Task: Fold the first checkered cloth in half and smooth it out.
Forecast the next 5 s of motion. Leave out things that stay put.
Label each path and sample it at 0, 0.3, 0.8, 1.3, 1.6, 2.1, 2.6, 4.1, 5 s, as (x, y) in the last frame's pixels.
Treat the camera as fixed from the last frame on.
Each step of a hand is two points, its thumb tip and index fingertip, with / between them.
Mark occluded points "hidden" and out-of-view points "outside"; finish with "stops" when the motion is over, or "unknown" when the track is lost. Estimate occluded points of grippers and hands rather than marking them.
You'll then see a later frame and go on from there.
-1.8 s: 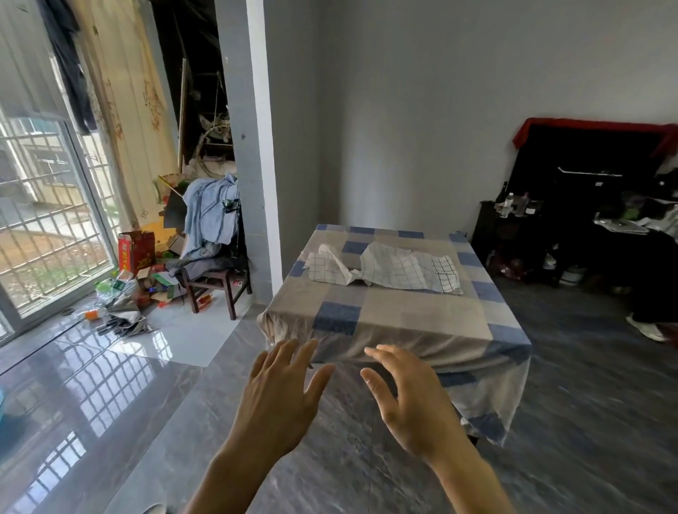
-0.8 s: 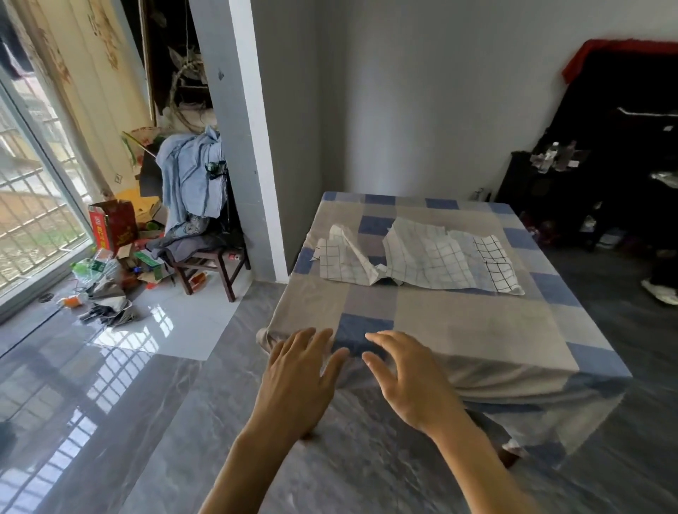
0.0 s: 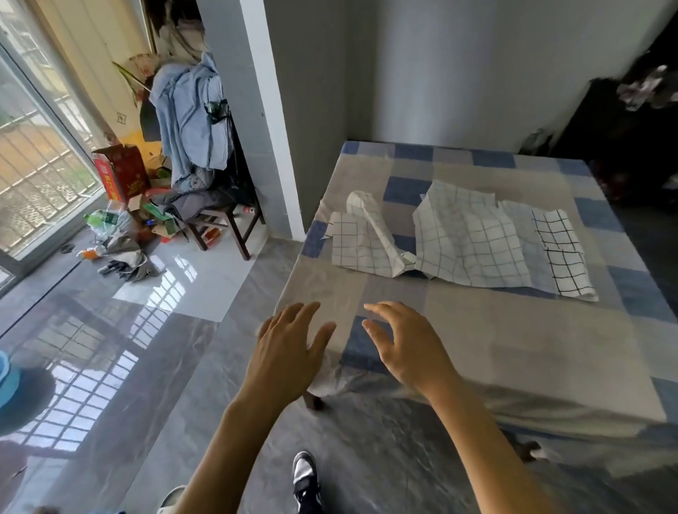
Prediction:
white cloth with black grid: (368, 242) (368, 242) (368, 242) (368, 242) (368, 242) (364, 236) (358, 223) (393, 203) (387, 181)
left hand: (334, 323)/(322, 301) (309, 281)/(304, 267) (310, 249)/(311, 245) (339, 257)/(336, 251) (355, 269)/(357, 254) (347, 251)/(348, 249) (335, 212)/(334, 205) (400, 141)/(400, 136) (343, 75)/(341, 76)
right hand: (365, 319)/(366, 302) (341, 277)/(348, 265) (337, 254)/(345, 247) (350, 256)/(352, 255) (363, 270)/(364, 269) (360, 265)/(367, 248) (376, 233)/(378, 236) (402, 139)/(411, 128) (491, 102)/(496, 111)

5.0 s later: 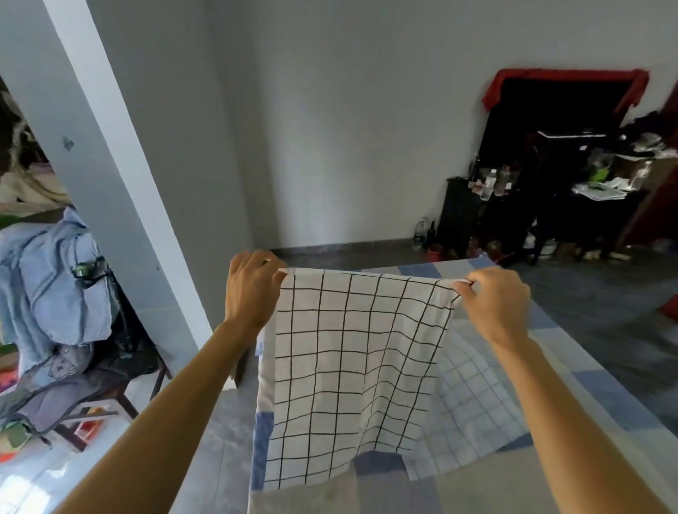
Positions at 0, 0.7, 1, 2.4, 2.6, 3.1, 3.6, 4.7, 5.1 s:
white cloth with black grid: (355, 366) (427, 347) (434, 358) (364, 300) (351, 323) (356, 424) (364, 493) (360, 493) (359, 461)
left hand: (282, 272)/(279, 272) (350, 264)/(344, 259) (414, 286)/(403, 274) (293, 233)/(281, 238) (280, 278)/(271, 280) (259, 466)/(253, 469) outside (282, 488)/(274, 489) (294, 402)/(290, 409)
right hand: (460, 281)/(471, 291) (433, 252)/(445, 252) (417, 261)/(434, 262) (461, 219)/(463, 219) (464, 274)/(466, 273) (471, 458)/(473, 457) outside (478, 491)/(484, 492) (429, 410)/(433, 418)

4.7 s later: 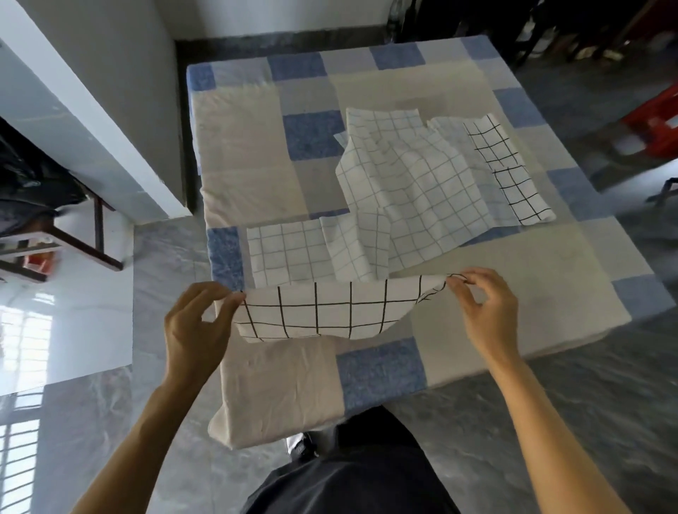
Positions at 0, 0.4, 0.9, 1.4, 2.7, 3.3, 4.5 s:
white cloth with black grid: (328, 291) (326, 263) (325, 265) (327, 256) (334, 258) (334, 260) (334, 263)
left hand: (240, 295)/(231, 297) (245, 213)/(241, 221) (258, 213)/(251, 223) (314, 280)/(306, 276) (304, 311)/(303, 301) (320, 318)/(290, 288) (307, 338)/(294, 308)
right hand: (451, 279)/(454, 280) (402, 213)/(405, 221) (381, 202)/(386, 210) (410, 262)/(407, 261) (438, 286)/(435, 285) (364, 300)/(373, 271) (351, 326)/(345, 301)

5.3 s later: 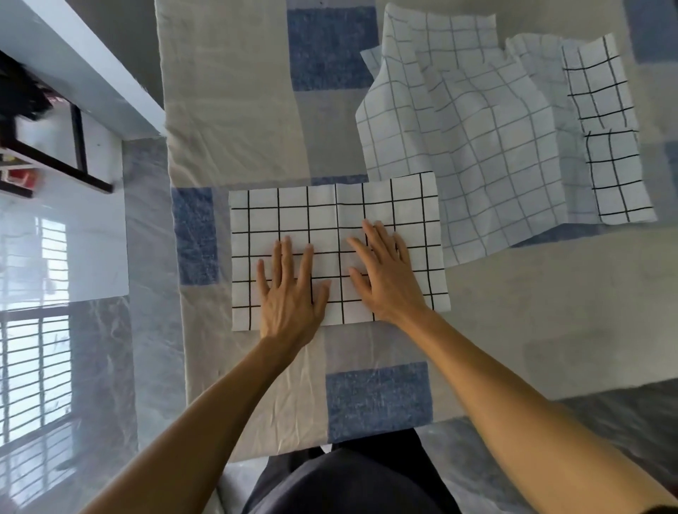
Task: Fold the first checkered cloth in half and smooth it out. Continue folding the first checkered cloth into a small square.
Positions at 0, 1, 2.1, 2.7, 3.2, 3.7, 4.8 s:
white cloth with black grid: (338, 252) (338, 252) (338, 252) (338, 252) (337, 253) (365, 257) (368, 303)
left hand: (326, 279)/(306, 244) (314, 290)/(292, 255) (306, 315)/(271, 277) (317, 322)/(328, 323) (326, 316)/(335, 321) (342, 312)/(351, 291) (342, 304)/(350, 292)
right hand: (350, 267)/(351, 236) (333, 290)/(335, 259) (409, 319)/(418, 284) (365, 332)/(369, 308) (351, 326)/(352, 312) (393, 295)/(377, 276) (389, 316)/(383, 287)

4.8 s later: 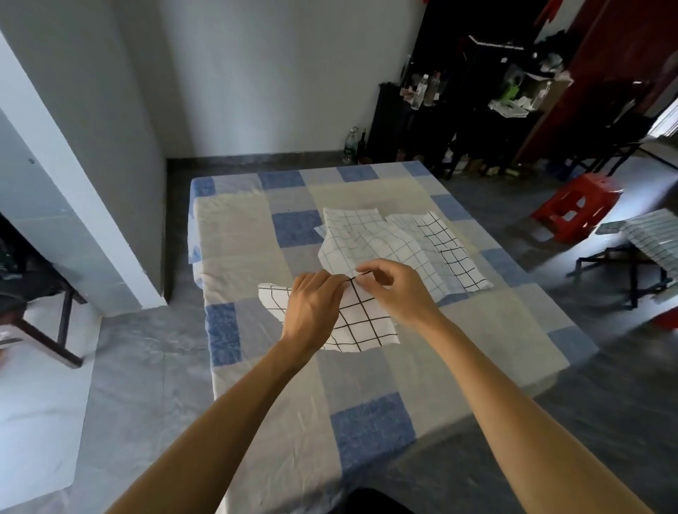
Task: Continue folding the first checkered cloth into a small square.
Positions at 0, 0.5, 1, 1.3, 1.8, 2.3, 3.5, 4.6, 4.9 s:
white cloth with black grid: (350, 315) (342, 310) (323, 326) (328, 323) (332, 331) (323, 328) (330, 281) (321, 283) (331, 285)
left hand: (342, 282)/(343, 281) (319, 282)/(315, 287) (308, 284)/(302, 290) (298, 284)/(292, 294) (306, 296)/(306, 298) (280, 292)/(279, 289) (312, 264)/(314, 261) (285, 248)/(290, 245) (297, 260)/(297, 253)
right hand: (358, 274)/(354, 270) (365, 253)/(362, 253) (341, 274)/(339, 278) (364, 270)/(362, 276) (318, 292)/(321, 287) (341, 298)/(353, 300) (320, 268)/(326, 259) (353, 264)/(353, 259) (359, 263)/(361, 258)

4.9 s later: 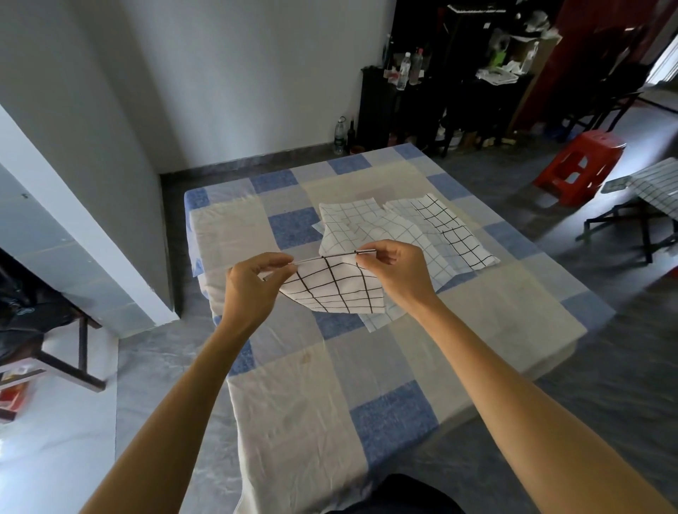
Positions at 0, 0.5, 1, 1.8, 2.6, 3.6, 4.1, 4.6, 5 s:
white cloth with black grid: (333, 283) (339, 283) (344, 277) (334, 276) (328, 282) (340, 293) (335, 287) (335, 290) (331, 301)
left hand: (294, 263)/(293, 256) (294, 263)/(296, 254) (315, 266)/(316, 260) (302, 263)/(305, 256) (315, 262)/(318, 257) (309, 253)/(314, 253) (306, 248)/(309, 234) (316, 252)/(305, 225) (311, 261)/(312, 273)
right hand: (357, 258)/(358, 252) (361, 257)/(363, 249) (362, 255)/(364, 249) (364, 252)/(362, 243) (328, 264)/(327, 261) (324, 254)/(325, 249) (311, 247)/(310, 236) (317, 244)/(313, 248) (334, 228)/(332, 234)

